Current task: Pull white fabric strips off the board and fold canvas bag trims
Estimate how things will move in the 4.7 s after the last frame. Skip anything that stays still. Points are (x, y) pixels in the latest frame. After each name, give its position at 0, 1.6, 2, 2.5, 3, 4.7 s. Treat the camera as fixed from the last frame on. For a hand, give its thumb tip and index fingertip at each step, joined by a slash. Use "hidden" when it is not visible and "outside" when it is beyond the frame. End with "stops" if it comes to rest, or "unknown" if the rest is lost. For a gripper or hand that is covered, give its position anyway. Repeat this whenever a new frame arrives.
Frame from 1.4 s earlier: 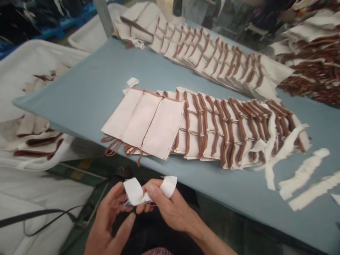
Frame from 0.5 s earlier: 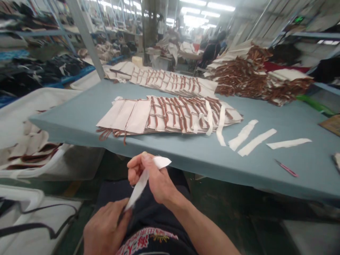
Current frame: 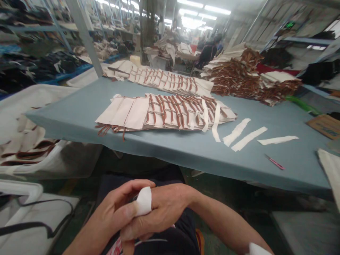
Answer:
white fabric strip: (143, 201) (148, 189) (134, 208) (141, 208) (138, 175) hidden
left hand: (140, 198)/(149, 188) (138, 190)/(133, 198) (126, 210)/(120, 220) (128, 200)/(128, 203) (135, 173)/(134, 177) unknown
right hand: (123, 244)/(138, 253) (146, 192)/(158, 190) (129, 208)/(149, 199) (139, 197)/(142, 176) (132, 175)/(136, 180) (160, 134)/(160, 141)

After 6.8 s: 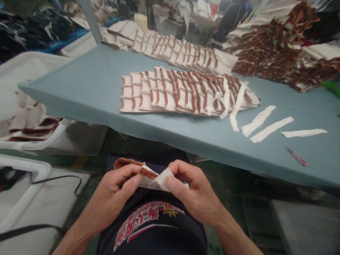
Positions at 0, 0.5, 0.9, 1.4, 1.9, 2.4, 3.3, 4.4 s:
white fabric strip: (165, 179) (152, 179) (150, 177) (151, 174) (152, 175) (153, 176) (154, 175) (160, 179)
canvas bag with brown trim: (144, 177) (149, 176) (144, 180) (146, 180) (148, 178) (151, 179) (161, 173) (157, 177)
right hand: (162, 174)/(167, 188) (150, 180)/(161, 185) (151, 178)/(159, 183) (151, 176)/(159, 180) (149, 176)/(158, 180) (141, 175)/(158, 177) (152, 167)/(155, 169) (152, 170)/(156, 171)

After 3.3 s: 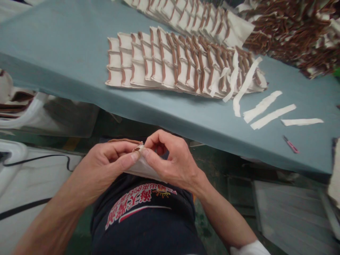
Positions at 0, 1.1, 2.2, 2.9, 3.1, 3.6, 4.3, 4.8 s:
white fabric strip: (144, 160) (151, 165) (152, 167) (156, 175) (157, 181) (159, 173) (144, 153) (143, 150)
canvas bag with brown trim: (142, 168) (144, 170) (144, 169) (140, 170) (138, 174) (143, 175) (136, 163) (136, 160)
left hand: (145, 157)/(143, 161) (133, 157)/(141, 161) (137, 163)/(140, 162) (135, 161)/(136, 167) (136, 165)/(139, 170) (138, 166)/(142, 165) (135, 158)/(137, 149) (136, 160)/(141, 147)
right hand: (142, 152)/(146, 153) (141, 155)/(147, 156) (138, 153)/(144, 154) (128, 165)/(144, 159) (130, 168)/(145, 162) (145, 148)/(151, 154) (139, 155)/(135, 151) (144, 151)/(137, 151)

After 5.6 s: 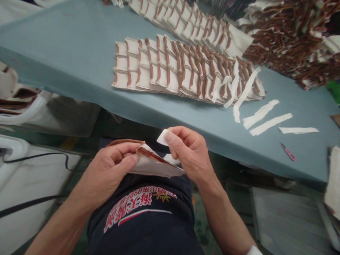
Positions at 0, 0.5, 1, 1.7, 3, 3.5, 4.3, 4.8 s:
white fabric strip: (165, 139) (149, 151) (147, 151) (146, 149) (147, 154) (153, 165) (160, 191) (149, 189)
canvas bag with brown trim: (150, 165) (140, 165) (140, 164) (141, 161) (133, 155) (133, 155) (151, 178) (154, 184)
left hand: (144, 156)/(148, 154) (144, 156)/(147, 147) (142, 158)/(146, 151) (147, 157)/(147, 147) (143, 158)/(146, 156) (144, 159)/(144, 162) (151, 162)/(154, 166) (137, 163)/(145, 173)
right hand: (159, 134)/(159, 141) (145, 148)/(147, 150) (143, 147)/(146, 151) (143, 146)/(146, 149) (140, 154)/(146, 153) (141, 150)/(147, 163) (156, 164)/(148, 156) (144, 168)/(164, 161)

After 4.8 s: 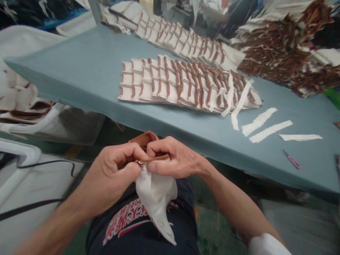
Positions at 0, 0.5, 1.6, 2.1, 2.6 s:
white fabric strip: (150, 190) (153, 181) (152, 190) (153, 194) (152, 203)
canvas bag with brown trim: (154, 186) (150, 181) (150, 181) (146, 182) (150, 186)
left hand: (139, 166)/(146, 176) (143, 164)/(145, 163) (135, 170)/(145, 165) (148, 169)/(139, 185) (145, 180)/(138, 194)
right hand: (145, 170)/(163, 164) (158, 165)/(157, 166) (149, 173)/(157, 171) (156, 177)/(155, 177) (155, 169)/(167, 185)

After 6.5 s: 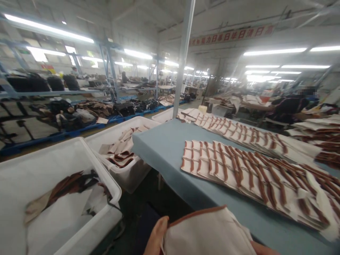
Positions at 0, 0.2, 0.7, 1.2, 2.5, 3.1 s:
canvas bag with brown trim: (205, 234) (180, 195) (134, 119) hidden hidden hidden
canvas bag with brown trim: (190, 158) (190, 158) (190, 158) (190, 158) (183, 169) (227, 242)

